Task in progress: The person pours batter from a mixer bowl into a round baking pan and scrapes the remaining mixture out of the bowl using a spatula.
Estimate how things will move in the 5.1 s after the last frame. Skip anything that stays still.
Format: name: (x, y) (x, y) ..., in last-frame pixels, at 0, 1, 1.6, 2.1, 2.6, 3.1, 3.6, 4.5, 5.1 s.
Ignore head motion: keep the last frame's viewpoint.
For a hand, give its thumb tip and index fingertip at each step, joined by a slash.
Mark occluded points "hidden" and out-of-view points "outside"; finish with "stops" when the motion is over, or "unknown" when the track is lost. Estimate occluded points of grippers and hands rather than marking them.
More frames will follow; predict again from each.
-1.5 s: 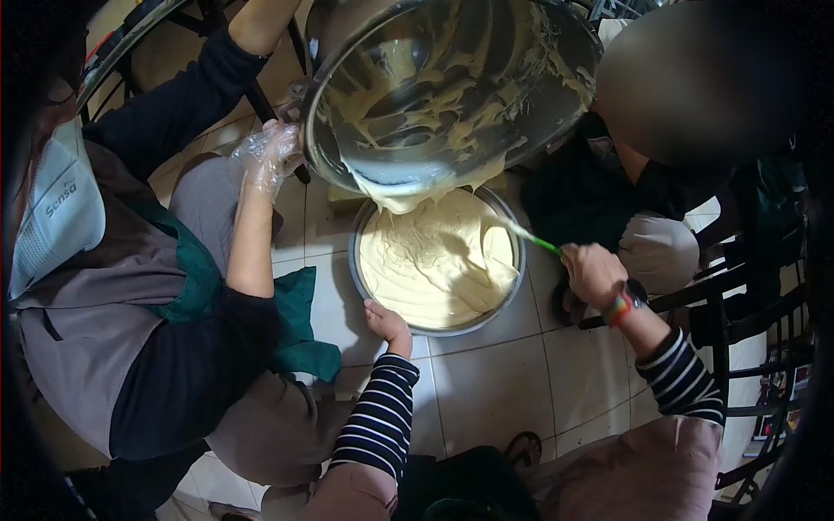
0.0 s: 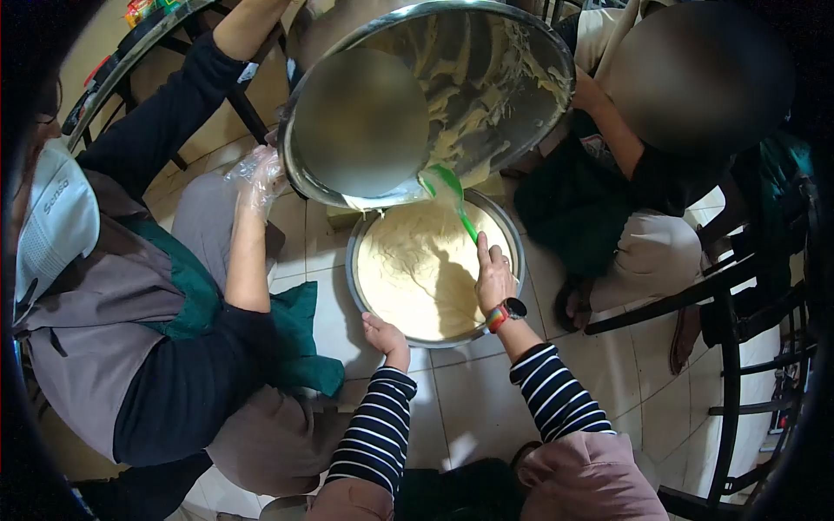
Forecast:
green spatula: (455, 202) hidden hidden (506, 77) (503, 58) (500, 37) (446, 24) (349, 142) (381, 141)
left hand: (364, 315)/(373, 315) (366, 313)/(375, 311) (363, 312)/(375, 310) (363, 313)/(377, 312) (365, 313)/(374, 311) (391, 323)/(385, 317) (319, 83)/(298, 60) (317, 80)/(317, 73) (307, 70)/(309, 61)
right hand: (490, 270)/(485, 235) (450, 96)/(450, 91) (505, 100)/(512, 89) (504, 85)/(507, 81) (482, 104)/(482, 108) (491, 73)/(499, 74) (457, 59)/(449, 64) (368, 203)/(371, 173) (382, 165)/(382, 169)

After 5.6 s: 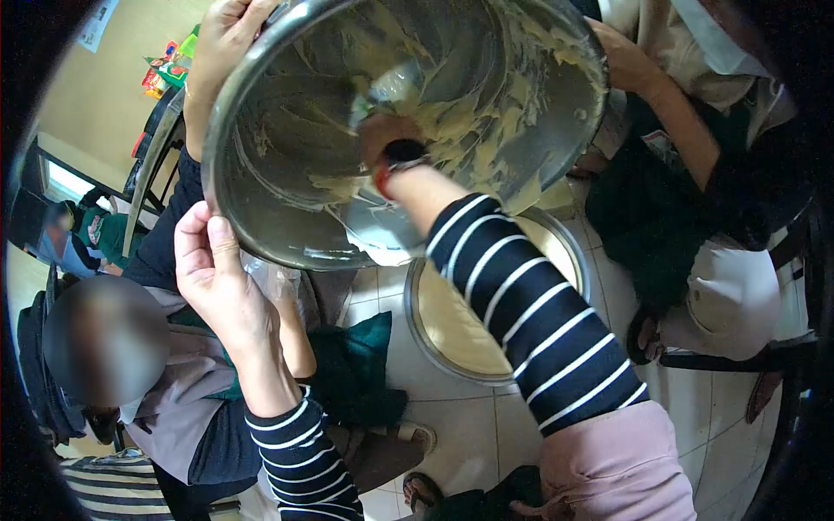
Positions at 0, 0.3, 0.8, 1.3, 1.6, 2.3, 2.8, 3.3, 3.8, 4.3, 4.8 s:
green spatula: (365, 102) (299, 54) (353, 21) (378, 65) (389, 86) (437, 70) (426, 123) (403, 157) (429, 166) (432, 230) (526, 280)
large steel mixer bowl: (404, 120) (401, 124) (402, 129) (406, 129) (402, 120) (394, 115) (391, 109) (391, 106) (381, 102) (388, 111) (389, 111)
left hand: (219, 215)/(216, 202) (212, 214)/(209, 198) (214, 221)/(210, 205) (222, 230)/(221, 216) (217, 239)/(215, 228) (216, 247)/(218, 242) (220, 246)/(222, 242) (226, 244)/(233, 240) (228, 256)/(224, 246) (233, 263)/(233, 253) (235, 266)/(233, 253)
right hand: (368, 144)/(369, 141) (327, 96)/(330, 95) (362, 45)/(369, 34) (385, 34)/(391, 26) (407, 100)/(416, 99) (446, 76)/(449, 75) (456, 138)/(461, 140) (442, 180)/(445, 169) (445, 186)/(448, 181) (460, 242)/(472, 245) (570, 307)/(582, 307)

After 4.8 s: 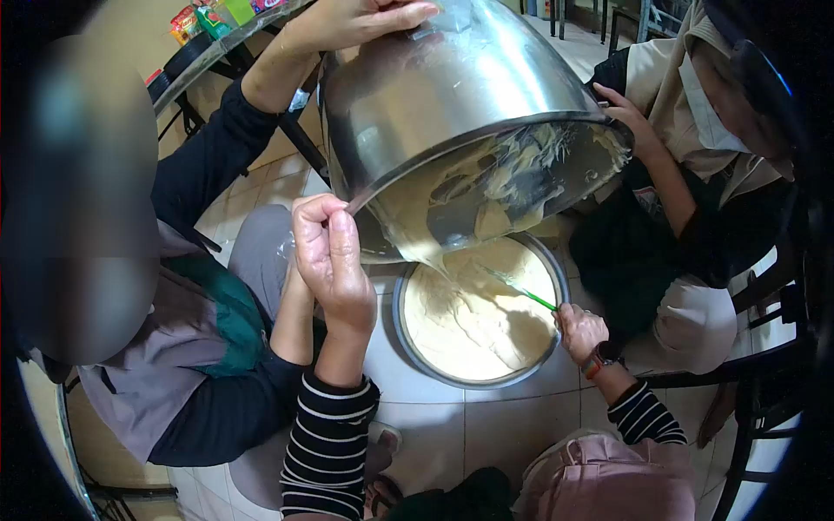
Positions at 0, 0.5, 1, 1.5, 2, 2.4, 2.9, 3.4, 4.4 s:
green spatula: (524, 292) (480, 205) (454, 275) (535, 264) (453, 253) (444, 281) (536, 292) (490, 255) (549, 295)
large steel mixer bowl: (467, 130) (473, 118) (481, 118) (483, 120) (487, 115) (479, 124) (473, 125) stops
left hand: (338, 216)/(339, 204) (345, 209)/(345, 199) (342, 213)/(343, 204) (344, 211)/(347, 204) (350, 203)/(355, 199) (342, 210)/(345, 205) (332, 208)/(336, 203) (354, 199)/(353, 202) (352, 201)/(350, 208)
right hand: (559, 316)/(568, 317) (484, 224)/(488, 228) (483, 294)/(495, 296) (556, 286)/(563, 287) (462, 277)/(461, 282) (470, 304)/(479, 312) (564, 312)/(567, 309) (499, 283)/(503, 290) (578, 306)/(581, 312)

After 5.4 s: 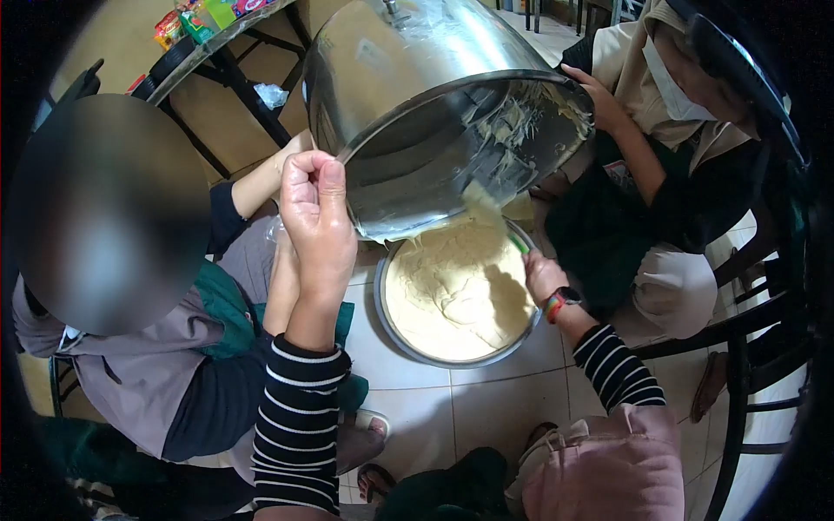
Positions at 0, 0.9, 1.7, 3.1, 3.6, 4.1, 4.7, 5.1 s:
green spatula: (508, 233) (449, 234) (526, 268) (566, 318) (481, 237) (375, 150) (389, 112) (345, 121)
large steel mixer bowl: (446, 111) (414, 111) (430, 126) (432, 104) (456, 110) (455, 105) (454, 115) (452, 118)
left hand: (333, 159)/(333, 164) (339, 174)/(335, 183) (330, 170)/(331, 172) (326, 155)/(327, 158) (312, 155)/(315, 152) (320, 151)/(318, 146) (311, 140)/(312, 140) (324, 129)/(325, 131)
right hand: (526, 258)/(532, 262) (469, 218)/(476, 219) (566, 299)/(556, 278) (588, 343)/(585, 353) (487, 134)/(489, 129) (383, 173)/(381, 174) (375, 137)/(365, 133) (338, 161)/(343, 160)

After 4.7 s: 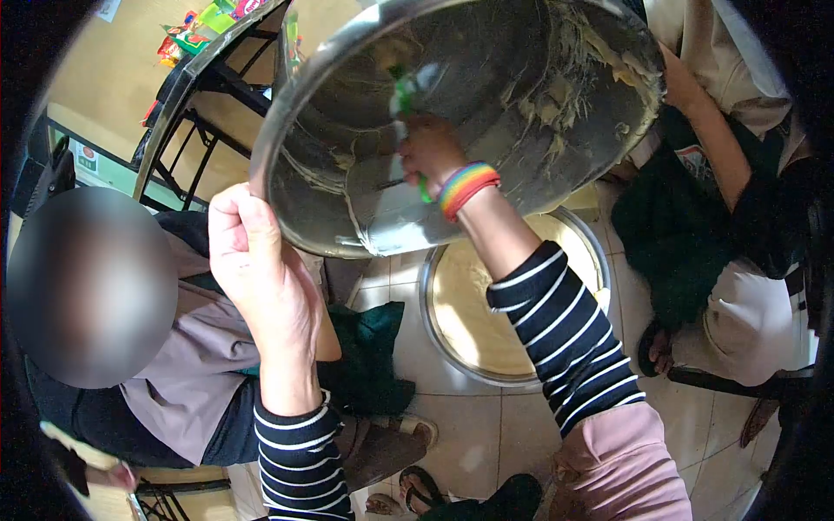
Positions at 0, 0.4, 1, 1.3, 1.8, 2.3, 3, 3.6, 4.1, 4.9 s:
green spatula: (404, 102) (360, 117) (449, 45) (452, 135) (399, 57) (471, 113) (429, 71) (489, 39) (506, 231) (606, 362)
large steel mixer bowl: (453, 111) (451, 116) (460, 97) (451, 87) (451, 92) (451, 70) (421, 68) (428, 113) (396, 157) (419, 157)
left hand: (250, 199)/(261, 192) (257, 185)/(268, 179) (245, 177)/(259, 168) (242, 173)/(255, 170) (253, 168)/(263, 170) (234, 154)/(252, 151) (249, 159)/(260, 167) (240, 128)/(256, 131) (259, 129)/(265, 136) (247, 131)/(263, 129)
right hand: (391, 135)/(380, 130) (359, 164)/(366, 161) (458, 61)/(446, 68) (452, 172)/(452, 166) (414, 104)/(415, 104) (478, 145)/(468, 136) (417, 82)/(413, 83) (493, 74)/(480, 66) (573, 299)/(552, 262) (640, 420)/(633, 391)

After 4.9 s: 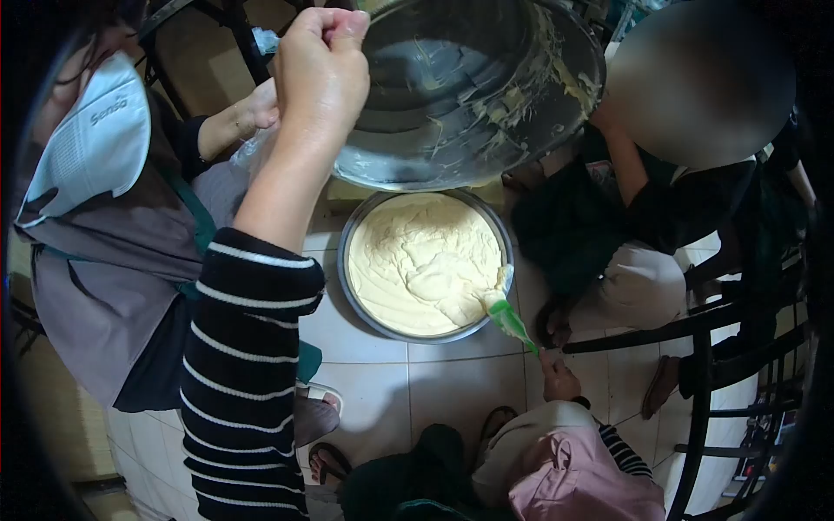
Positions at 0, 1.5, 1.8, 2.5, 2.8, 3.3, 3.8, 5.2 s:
green spatula: (515, 327) (447, 132) (538, 61) (441, 164) (465, 113) (432, 153) (419, 168) (476, 177)
large steel mixer bowl: (463, 85) (421, 52) (412, 55) (433, 51) (442, 50) (442, 48) (453, 41) (489, 55)
left hand: (356, 13)/(353, 21) (372, 26)/(357, 36) (367, 27)/(354, 36) (377, 31)/(361, 39) (359, 31)/(353, 35) (366, 42)/(350, 52) (372, 44)/(357, 55) (363, 38)/(359, 48)
right hand: (553, 378)/(544, 350) (484, 185)/(478, 152) (582, 149)/(568, 80) (450, 211)/(454, 175) (489, 173)/(488, 139) (481, 200)/(463, 168) (432, 223)/(435, 195) (502, 225)/(497, 218)

